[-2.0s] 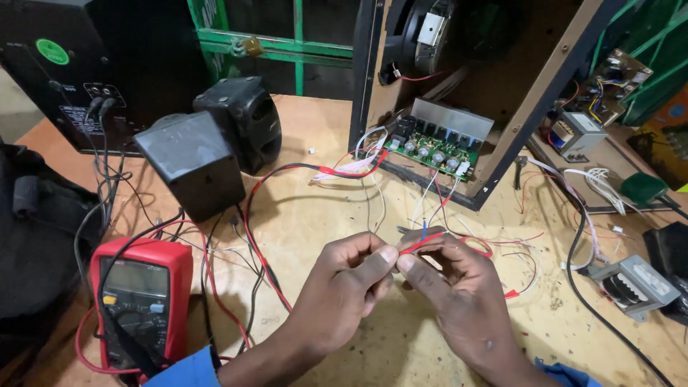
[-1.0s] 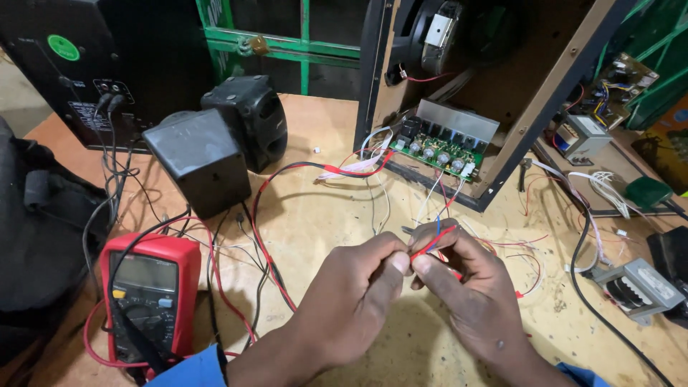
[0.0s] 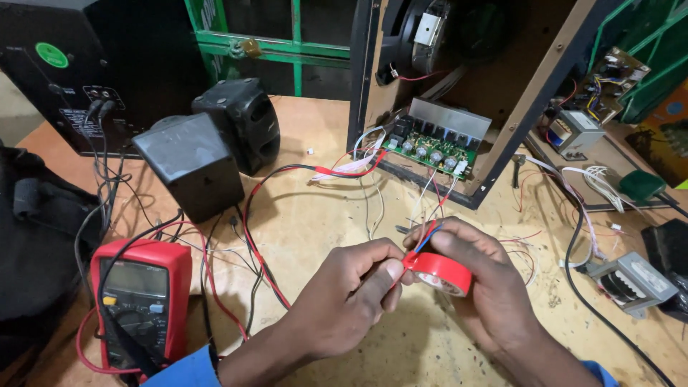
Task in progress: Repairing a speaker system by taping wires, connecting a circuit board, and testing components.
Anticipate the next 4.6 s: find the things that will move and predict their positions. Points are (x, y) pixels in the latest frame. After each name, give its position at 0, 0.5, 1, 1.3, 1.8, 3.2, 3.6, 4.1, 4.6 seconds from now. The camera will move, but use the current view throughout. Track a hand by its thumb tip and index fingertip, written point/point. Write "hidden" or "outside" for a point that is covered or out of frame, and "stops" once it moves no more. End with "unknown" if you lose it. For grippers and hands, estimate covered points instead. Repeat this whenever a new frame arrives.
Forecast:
red tape roll: (442, 274) (429, 277) (414, 281) (415, 282) (395, 264) (391, 286) (391, 283) (388, 281) (394, 280)
red-handled scissors: hidden hidden hidden hidden (443, 242) (446, 274) (443, 274) (460, 240) (459, 240)
red and black cable: (410, 260) (411, 249) (400, 251) (396, 250) (385, 242) (386, 276) (383, 273) (383, 260) (392, 255)
left hand: (399, 265)/(407, 288) (403, 254)/(401, 264) (390, 248)/(397, 261) (392, 247)/(398, 260) (378, 243)/(382, 260) (385, 293)/(387, 262) (383, 291)/(383, 258) (380, 275)/(383, 262) (390, 264)/(390, 260)
right hand: (437, 238)/(419, 235) (419, 242)/(424, 247) (401, 269)/(409, 256) (409, 258)/(404, 257) (457, 237)/(448, 229) (481, 293)/(456, 266) (477, 287)/(454, 265) (485, 258)/(472, 243) (415, 279)/(405, 248)

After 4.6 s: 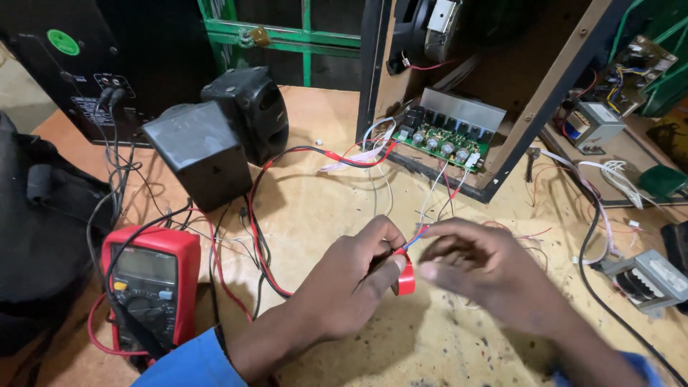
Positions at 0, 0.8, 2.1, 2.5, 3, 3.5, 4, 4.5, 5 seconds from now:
red tape roll: (403, 276) (494, 207) (523, 216) stops
red-handled scissors: (470, 237) (468, 235) (468, 235) (468, 235) (468, 235) (510, 237) (539, 214) (564, 191) (556, 207)
red and black cable: (401, 252) (414, 248) (443, 275) (478, 224) (334, 169) (378, 165) (420, 279) stops
long thin white and red wire pair: (385, 193) (385, 193) (385, 193) (385, 193) (385, 193) (411, 206) (429, 215) (412, 214) (380, 198)
left hand: (399, 261)/(399, 256) (418, 255)/(427, 256) (440, 281)/(422, 289) (392, 228)/(380, 241) (303, 196)/(319, 173) (381, 214)/(396, 208) (448, 180)/(428, 168) (431, 173)/(423, 167) (388, 153)/(392, 154)
right hand: (424, 276)/(414, 244) (494, 213)/(496, 195) (447, 270)/(441, 279) (532, 216)/(518, 218) (498, 211)/(491, 203) (505, 256)/(497, 228) (537, 229)/(536, 215) (567, 203)/(559, 193) (542, 192)/(548, 188)

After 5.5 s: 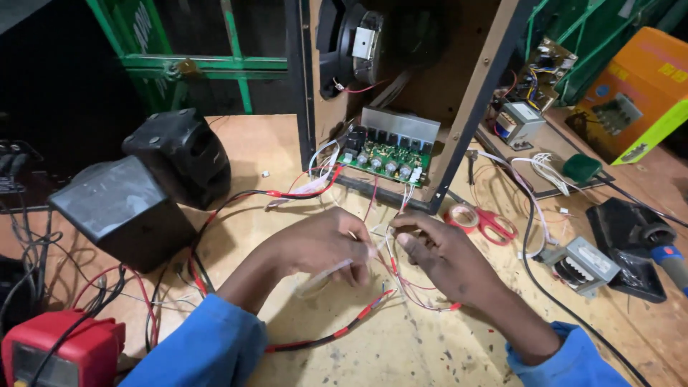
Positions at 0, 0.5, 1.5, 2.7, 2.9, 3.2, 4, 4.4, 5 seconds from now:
green circuit board: (385, 156) (385, 156) (398, 157) (389, 106) (389, 111) (389, 108) (349, 154) (337, 180) (350, 196)
long thin white and red wire pair: (342, 264) (349, 269) (349, 232) (349, 232) (349, 232) (349, 232) (335, 219) (309, 248) (310, 255)
thin wires with red taped joints: (454, 306) (451, 307) (452, 290) (403, 239) (403, 239) (403, 239) (342, 286) (318, 327) (203, 287)
left hand: (369, 256)/(373, 259) (361, 260)/(366, 267) (388, 183)/(392, 164) (370, 113)/(386, 98) (372, 115)/(387, 104) (365, 113)/(382, 99) (297, 148)/(303, 139) (283, 186)/(296, 176) (298, 219)/(302, 211)
right hand: (405, 237)/(392, 223) (418, 213)/(414, 197) (400, 240)/(399, 227) (417, 194)/(406, 169) (406, 168)/(396, 143) (408, 148)/(402, 128) (353, 190)/(342, 165) (321, 236)/(314, 231) (312, 269)/(296, 243)

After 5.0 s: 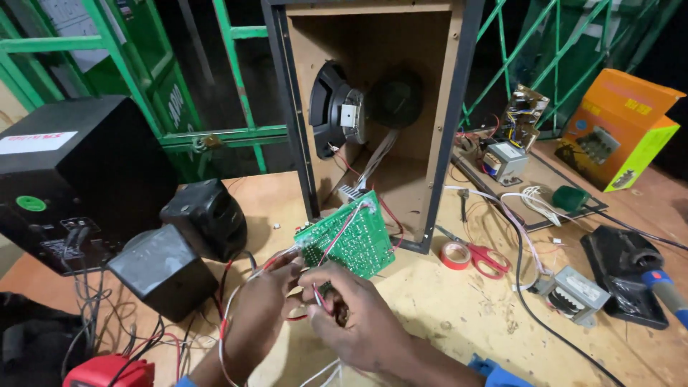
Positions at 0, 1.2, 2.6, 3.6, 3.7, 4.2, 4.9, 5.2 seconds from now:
green circuit board: (347, 241) (344, 251) (372, 252) (377, 251) (377, 251) (377, 249) (363, 255) (353, 252)
long thin white and red wire pair: (318, 296) (326, 295) (355, 231) (364, 244) (365, 244) (365, 242) (345, 224) (343, 222)
left hand: (304, 264)/(307, 257) (298, 351)/(291, 357) (347, 241)/(348, 238) (364, 246)/(365, 256) (365, 250)/(368, 260) (357, 251)/(360, 261) (354, 229)/(346, 239) (335, 228)/(352, 230)
right hand: (312, 307)/(299, 286) (357, 237)/(356, 225) (398, 222)/(395, 236) (377, 223)/(375, 250) (383, 224)/(379, 247) (446, 197)/(437, 213) (375, 240)/(394, 229) (368, 230)/(383, 230)

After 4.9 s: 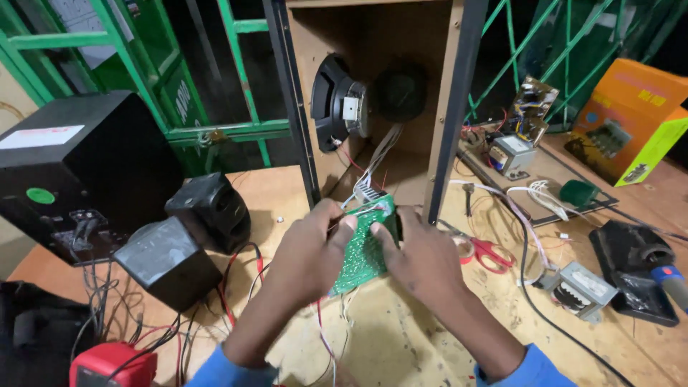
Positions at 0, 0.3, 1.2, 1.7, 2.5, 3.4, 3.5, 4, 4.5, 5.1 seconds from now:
green circuit board: (361, 247) (352, 243) (344, 223) (358, 255) (358, 270) (358, 268) (363, 268) (359, 276) stops
long thin white and red wire pair: (346, 217) (339, 216) (312, 209) (305, 269) (323, 326) (318, 326) (320, 327) (326, 327) (315, 328) (308, 336)
left hand: (352, 221)/(345, 231) (331, 219)/(349, 221) (310, 207)/(328, 216) (304, 271)/(313, 291) (333, 349)/(341, 377) (314, 256)/(308, 276) (325, 255)/(315, 269) (310, 266)/(314, 270) (314, 271)/(319, 271) (322, 287)/(328, 291)
right hand: (374, 232)/(394, 221) (367, 222)/(383, 223) (307, 265)/(382, 155) (358, 309)/(334, 194) (311, 274)/(308, 262) (318, 302)/(331, 306) (320, 306)/(332, 313) (334, 273)/(322, 259) (325, 267)/(307, 256) (325, 270)/(304, 259)

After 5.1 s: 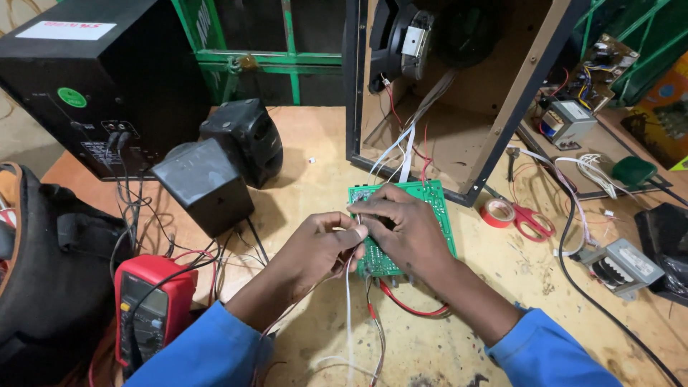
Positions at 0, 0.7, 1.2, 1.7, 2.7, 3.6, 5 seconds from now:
red tape roll: (498, 213) (498, 213) (498, 213) (498, 213) (508, 213) (386, 201) (359, 200)
long thin white and red wire pair: (348, 279) (395, 283) (406, 285) (400, 280) (392, 281) stops
left hand: (364, 235)/(368, 240) (418, 301)/(415, 311) unknown
right hand: (367, 218)/(348, 204) (362, 216)/(353, 207) (368, 209)/(352, 199) (372, 214)/(357, 201) (513, 212)/(518, 228) (413, 188)/(390, 214) (374, 205)/(377, 201)

